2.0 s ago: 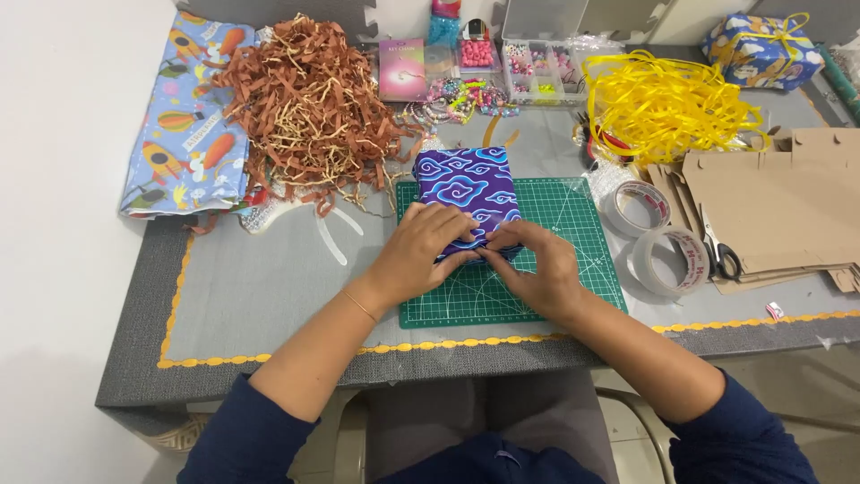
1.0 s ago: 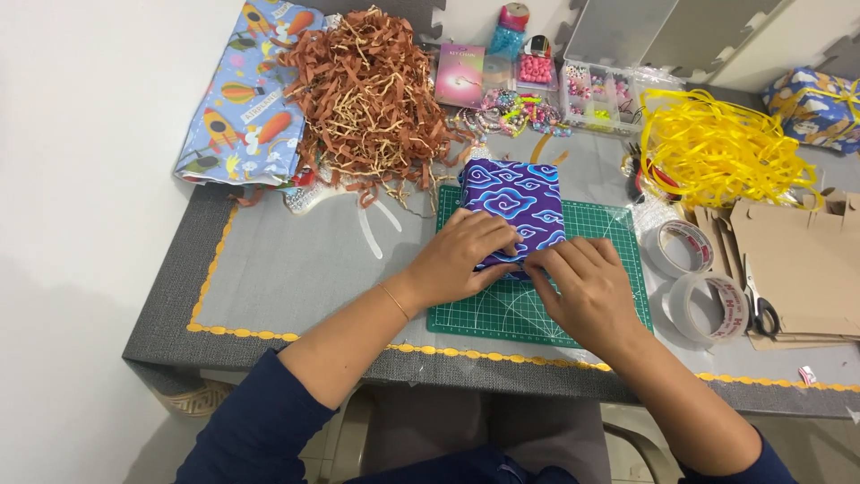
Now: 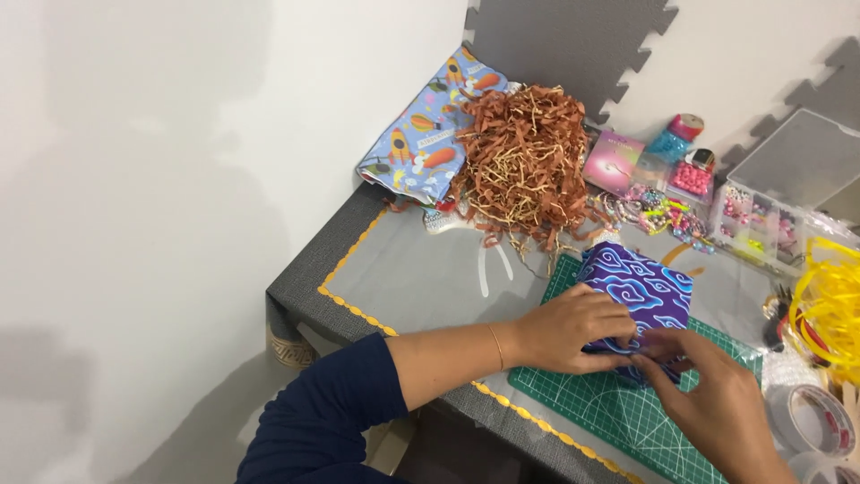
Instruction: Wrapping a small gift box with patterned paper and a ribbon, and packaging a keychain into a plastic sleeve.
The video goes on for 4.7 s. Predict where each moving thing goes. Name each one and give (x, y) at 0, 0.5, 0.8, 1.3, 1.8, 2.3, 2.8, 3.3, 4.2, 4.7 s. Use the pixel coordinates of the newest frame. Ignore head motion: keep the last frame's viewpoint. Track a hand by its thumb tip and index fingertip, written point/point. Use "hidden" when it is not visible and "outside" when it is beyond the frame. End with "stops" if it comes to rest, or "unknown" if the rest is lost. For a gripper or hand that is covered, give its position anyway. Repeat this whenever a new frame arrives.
purple patterned gift box: (637, 305) (638, 305) (643, 302) (644, 304) (710, 245) (707, 101) (614, 95) (655, 129) (667, 354) (669, 358)
left hand: (627, 365)/(623, 344) (629, 357)/(629, 346) (632, 356)/(637, 347) (642, 332)/(642, 305) (690, 279)/(643, 206) (744, 191)/(661, 58) (570, 152)/(552, 111) (607, 186)/(582, 132) (661, 356)/(621, 294) (671, 376)/(630, 295)
right hand: (638, 363)/(646, 339) (643, 368)/(650, 357) (645, 363)/(647, 358) (638, 363)/(640, 341) (749, 315)/(821, 248) (679, 184)/(851, 118) (588, 236)/(631, 179) (721, 176)/(859, 104) (766, 374)/(756, 354) (785, 398)/(787, 363)

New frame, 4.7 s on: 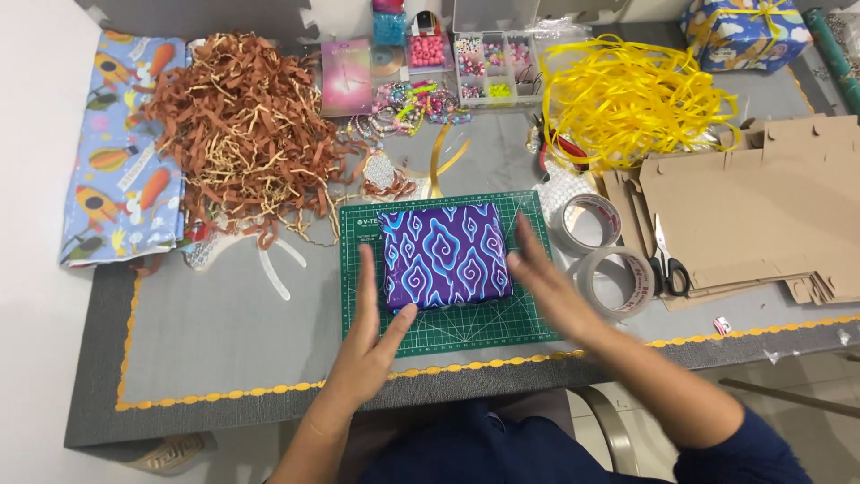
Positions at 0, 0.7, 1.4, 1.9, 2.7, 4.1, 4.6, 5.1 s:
length of yellow ribbon: hidden (565, 128) (461, 348) (439, 273) (449, 249) (446, 256) (439, 246) (441, 242)
left hand: (410, 306)/(360, 246) (376, 311)/(378, 281) (334, 406)/(319, 417) (225, 299)/(202, 339) (431, 264)/(426, 231) (434, 257)/(435, 267) (378, 250)/(382, 262) (377, 254)/(379, 267)
right hand: (508, 257)/(523, 209) (574, 112)/(582, 112) (600, 310)/(590, 307) (663, 242)/(662, 259) (470, 257)/(468, 230) (462, 246)/(466, 261) (502, 238)/(505, 254) (503, 237)/(502, 250)

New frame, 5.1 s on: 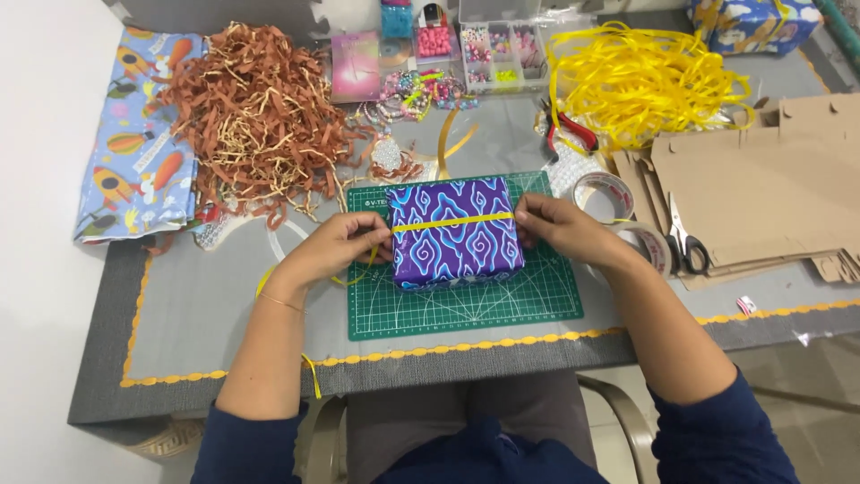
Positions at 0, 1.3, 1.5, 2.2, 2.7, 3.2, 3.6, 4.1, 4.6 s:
purple patterned gift box: (454, 231) (457, 216) (457, 166) (472, 84) (443, 118) (443, 134) (445, 140) (439, 136) (439, 129)
length of yellow ribbon: (454, 222) (459, 204) (457, 140) (531, 192) (490, 195) (444, 185) (457, 188) (455, 182) (444, 175)
left hand: (389, 232)/(391, 246) (401, 220)/(405, 229) (384, 165)/(396, 173) (364, 118)/(382, 113) (395, 161)/(402, 162) (437, 171)/(438, 177) (448, 187)/(446, 189) (444, 183)/(441, 190) (429, 176)/(438, 179)
right hand: (517, 217)/(516, 231) (514, 228)/(504, 225) (520, 172)/(504, 163) (543, 90)/(538, 103) (494, 153)/(488, 155) (452, 172)/(455, 178) (446, 186)/(448, 184) (443, 184)/(444, 186) (452, 177)/(451, 173)

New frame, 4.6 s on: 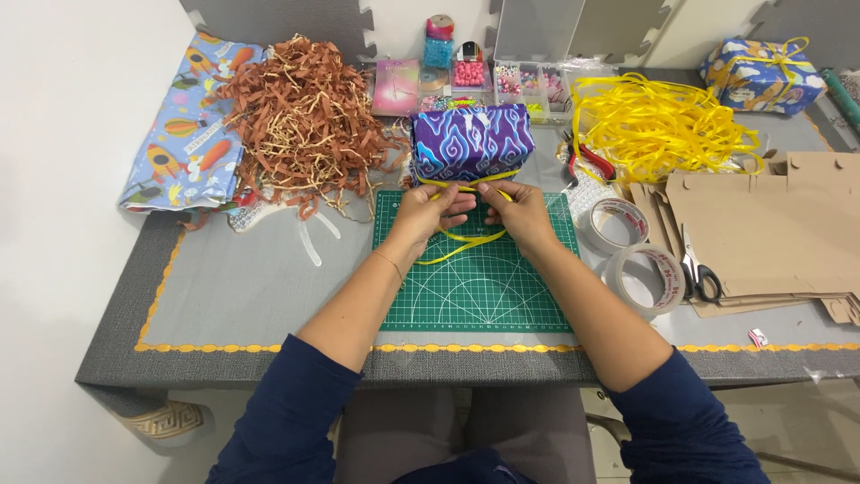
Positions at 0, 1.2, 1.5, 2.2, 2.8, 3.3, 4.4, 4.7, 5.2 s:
purple patterned gift box: (470, 141) (470, 147) (457, 226) (463, 259) (459, 244) stops
length of yellow ribbon: (470, 184) (488, 181) (464, 198) (470, 248) (458, 233) stops
left hand: (457, 183)/(464, 188) (470, 193)/(460, 194) (453, 289)/(440, 283) (455, 232)/(458, 251) (444, 214)/(447, 227) (442, 219)/(447, 185) (445, 214)/(451, 214) (441, 211)/(450, 212) (446, 216)/(445, 213)
right hand: (478, 187)/(476, 184) (477, 195)/(477, 196) (497, 185)/(494, 185) (481, 238)/(473, 238) (475, 227)/(467, 227) (455, 224)/(450, 219) stops

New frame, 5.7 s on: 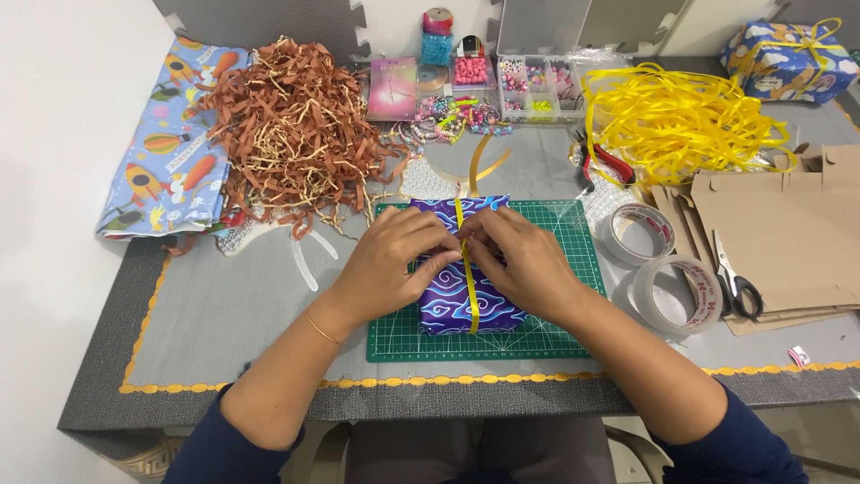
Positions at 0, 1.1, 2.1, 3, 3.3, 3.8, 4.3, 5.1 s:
left hand: (458, 253)/(458, 252) (464, 273)/(459, 279) (461, 250)/(460, 248) (462, 253)/(468, 251) (460, 253)/(466, 250) (454, 250)/(458, 248) (459, 249)/(462, 249) (455, 241)/(463, 238)
right hand: (473, 244)/(463, 234) (468, 249)/(462, 227) (474, 256)/(471, 243) (477, 238)/(466, 230) (466, 264)/(464, 240) (471, 255)/(464, 248) stops

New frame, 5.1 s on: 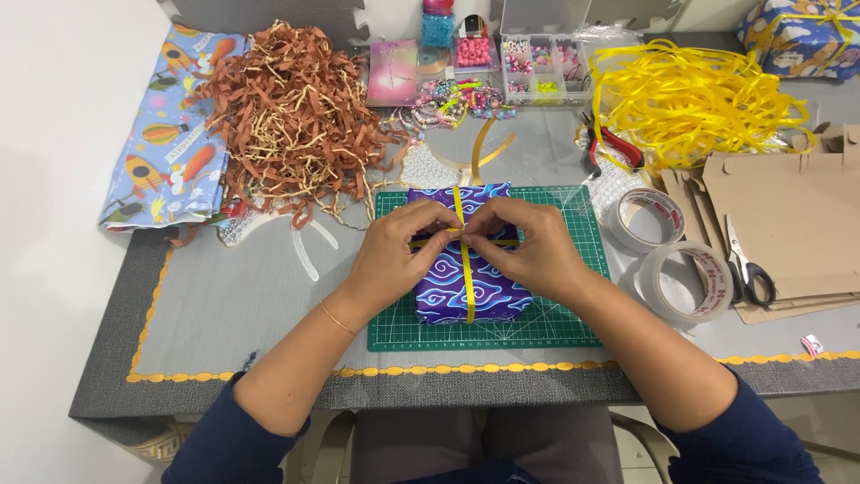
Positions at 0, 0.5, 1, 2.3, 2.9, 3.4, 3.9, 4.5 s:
left hand: (453, 229)/(461, 226) (454, 229)/(459, 222) (449, 249)/(439, 193) (456, 245)/(456, 239) (453, 239)/(453, 239) (459, 251)/(453, 249) (453, 267)/(445, 239) (453, 297)/(432, 251)
right hand: (471, 239)/(463, 231) (467, 240)/(460, 231) (465, 234)/(456, 226) (467, 234)/(463, 234) (466, 234)/(463, 237) (476, 230)/(467, 213) (492, 202)/(490, 190) (467, 224)/(457, 222)

